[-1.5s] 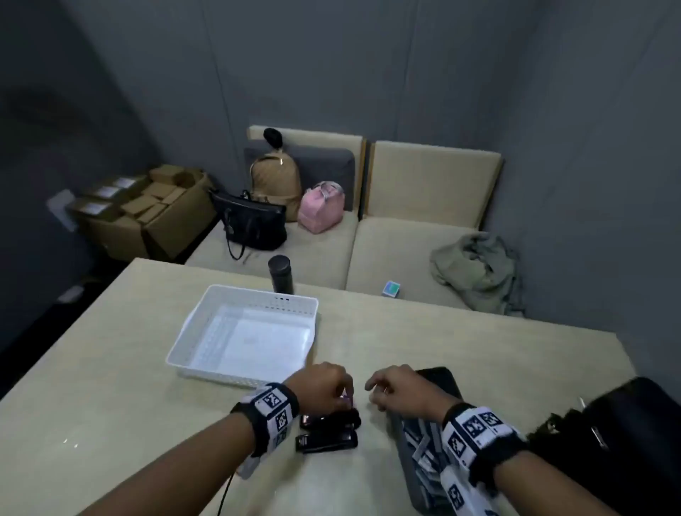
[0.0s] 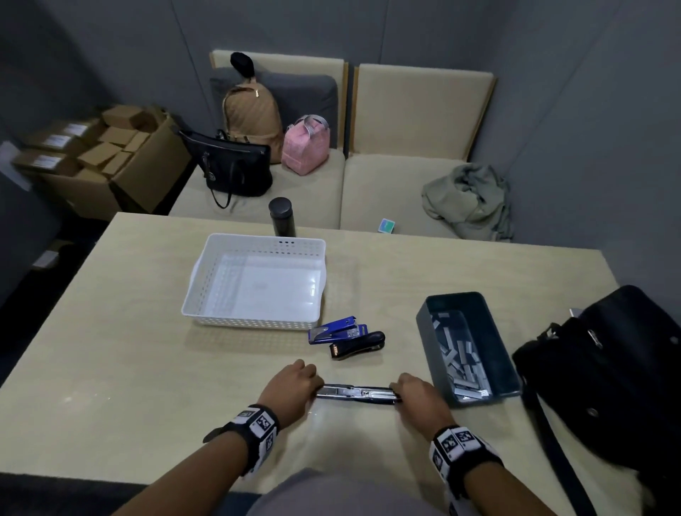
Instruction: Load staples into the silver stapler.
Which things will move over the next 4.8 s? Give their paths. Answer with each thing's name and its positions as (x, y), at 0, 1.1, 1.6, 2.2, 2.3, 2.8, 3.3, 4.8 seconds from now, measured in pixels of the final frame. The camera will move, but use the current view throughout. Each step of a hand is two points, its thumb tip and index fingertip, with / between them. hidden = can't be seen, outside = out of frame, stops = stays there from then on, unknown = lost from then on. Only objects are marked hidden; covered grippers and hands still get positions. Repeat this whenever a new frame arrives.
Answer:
silver stapler with black top: (356, 394) (386, 387) (382, 382) (369, 381) (365, 382) (366, 383) (364, 381) (369, 377)
strip of staples: hidden hidden (459, 324) (384, 348) (376, 362) (376, 377) hidden hidden
left hand: (306, 409)/(316, 401) (368, 388)/(390, 381) (364, 388)/(379, 388) (347, 383)/(363, 380) (347, 384)/(361, 382) (339, 383)/(354, 382) (340, 383)/(354, 381) (356, 374)/(352, 367)
right hand: (401, 397)/(396, 394) (458, 334)/(457, 336) (460, 332)/(463, 337) (387, 350)/(378, 353) (377, 360)/(374, 369) (378, 375)/(375, 375) (375, 380)/(373, 371) (383, 386)/(383, 374)

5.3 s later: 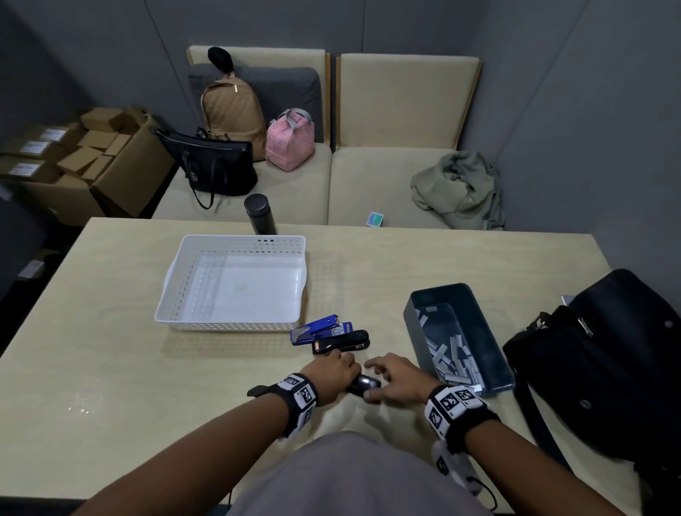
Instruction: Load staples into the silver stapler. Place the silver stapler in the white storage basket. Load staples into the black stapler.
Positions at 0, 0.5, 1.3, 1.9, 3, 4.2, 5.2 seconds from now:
silver stapler with black top: (361, 383) (332, 312) (284, 262) (294, 275) stops
black stapler with orange tip: (342, 342) (342, 342) (342, 342) (342, 353) (352, 378) (334, 378) (332, 379)
left hand: (337, 379)/(352, 365) (322, 303)/(314, 301) (291, 261)/(281, 279) (346, 307)/(356, 299) (332, 377)/(336, 366) (378, 376)/(362, 381) (376, 376)/(360, 381)
right hand: (365, 396)/(364, 365) (318, 328)/(320, 323) (358, 325)/(353, 310) (362, 369)/(350, 351) (380, 382)/(374, 368) (465, 343)/(454, 334) (467, 357)/(459, 354)

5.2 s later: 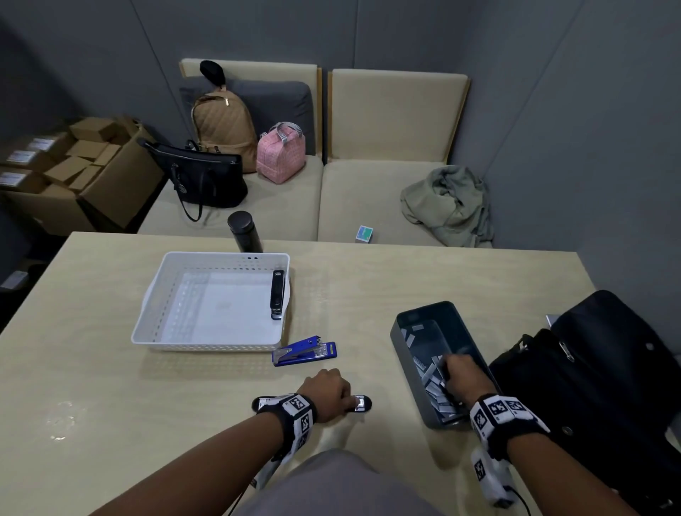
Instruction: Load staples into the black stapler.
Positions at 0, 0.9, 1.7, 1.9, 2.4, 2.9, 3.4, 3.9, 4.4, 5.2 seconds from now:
black stapler with orange tip: (312, 404) (312, 403) (313, 404) (312, 405) (310, 405) (310, 404) (307, 406) (295, 410) stops
strip of staples: hidden hidden hidden (440, 371) (404, 333) (369, 388) (366, 396) hidden hidden hidden
left hand: (358, 400)/(343, 404) (359, 400)/(341, 407) (360, 400)/(341, 407) (359, 401)/(341, 406) (357, 401)/(341, 404) (362, 407)/(335, 400) (358, 407)/(340, 401) (344, 406)/(335, 400) (346, 407)/(335, 402) (328, 407)/(304, 389)
right hand: (451, 380)/(443, 376) (453, 364)/(439, 365) (438, 384)/(430, 380) (433, 379)/(435, 380) (407, 323)/(402, 319) (373, 396)/(372, 382) (369, 403)/(371, 398) (372, 427)/(356, 400) (366, 419)/(349, 405) (355, 415)/(352, 412)

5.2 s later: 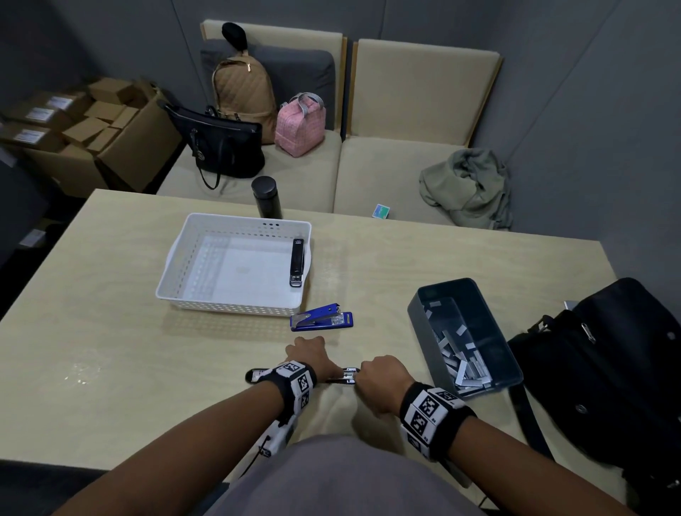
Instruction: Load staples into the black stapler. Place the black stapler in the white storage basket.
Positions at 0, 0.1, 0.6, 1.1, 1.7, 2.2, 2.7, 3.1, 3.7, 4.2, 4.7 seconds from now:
black stapler with orange tip: (309, 376) (309, 374) (311, 376) (309, 374) (308, 374) (310, 373) (313, 375) (318, 367) (347, 357) (352, 343) (303, 241)
left hand: (344, 372)/(320, 354) (339, 373)/(321, 360) (322, 370)/(321, 367) (319, 368)/(319, 368) (320, 368)/(318, 365) (319, 368)/(317, 365) (316, 371)/(314, 367) (279, 376)/(283, 362) (342, 363)/(337, 348) (341, 350)/(340, 334) (299, 243)/(296, 252)
right hand: (371, 381)/(367, 378) (368, 382)/(365, 382) (365, 380)/(356, 371) (346, 377)/(343, 377) (343, 373)/(341, 375) (345, 372)/(341, 373) (344, 376)/(345, 373) (356, 364)/(351, 350) (361, 365)/(349, 337) (357, 365)/(350, 345) (304, 249)/(300, 250)

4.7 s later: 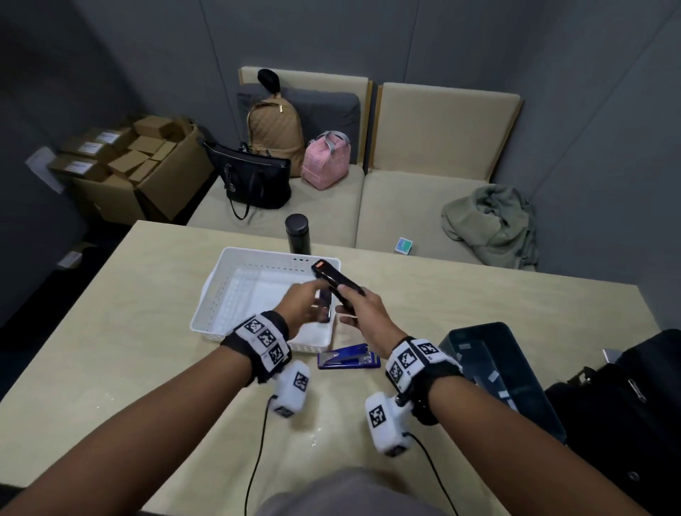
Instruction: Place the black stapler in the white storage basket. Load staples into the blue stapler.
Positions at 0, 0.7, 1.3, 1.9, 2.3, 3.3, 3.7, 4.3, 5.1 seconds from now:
black stapler with orange tip: (337, 282) (308, 281) (311, 295) stops
blue stapler: (349, 357) (349, 357) (384, 395) (374, 396) (354, 398) (350, 395) (352, 399) (384, 404) (375, 402)
left hand: (333, 283)/(328, 291) (310, 284)/(300, 292) (391, 372)/(388, 357) (366, 385)/(376, 370) (319, 393)/(338, 370) (343, 393)/(368, 337) (308, 399)/(323, 390) (393, 396)/(375, 401) (369, 399)/(368, 398)
right hand: (338, 290)/(334, 289) (356, 330)/(352, 323) (381, 386)/(378, 386) (413, 399)/(407, 400) (388, 400)/(388, 395) (351, 388)/(346, 377) (402, 398)/(397, 396) (400, 401)/(395, 387) (402, 401)/(403, 394)

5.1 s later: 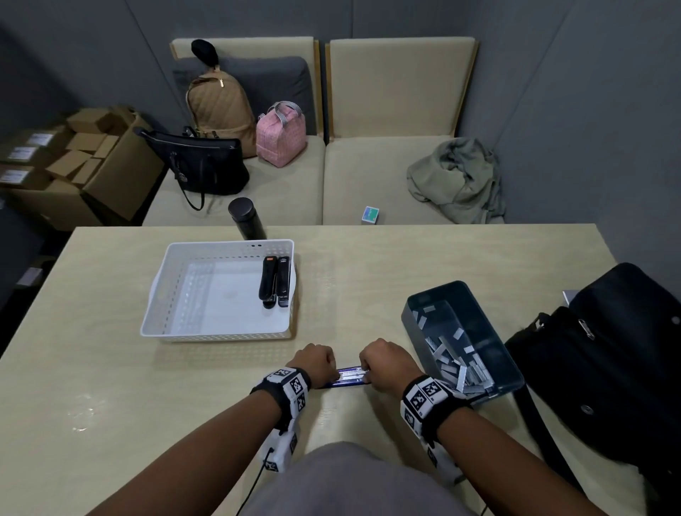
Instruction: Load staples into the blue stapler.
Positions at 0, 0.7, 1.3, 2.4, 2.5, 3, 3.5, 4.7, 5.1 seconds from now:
strip of staples: hidden hidden hidden hidden hidden (442, 308) (407, 302) hidden hidden
left hand: (336, 376)/(334, 375) (324, 379)/(326, 378) stops
right hand: (368, 373)/(369, 365) (375, 323)/(367, 319) (449, 355)/(438, 348) (474, 376)/(457, 376) (473, 378)/(458, 374) (442, 323)/(446, 313) (411, 316)/(413, 306) (458, 335)/(458, 336) (409, 298)/(405, 296)

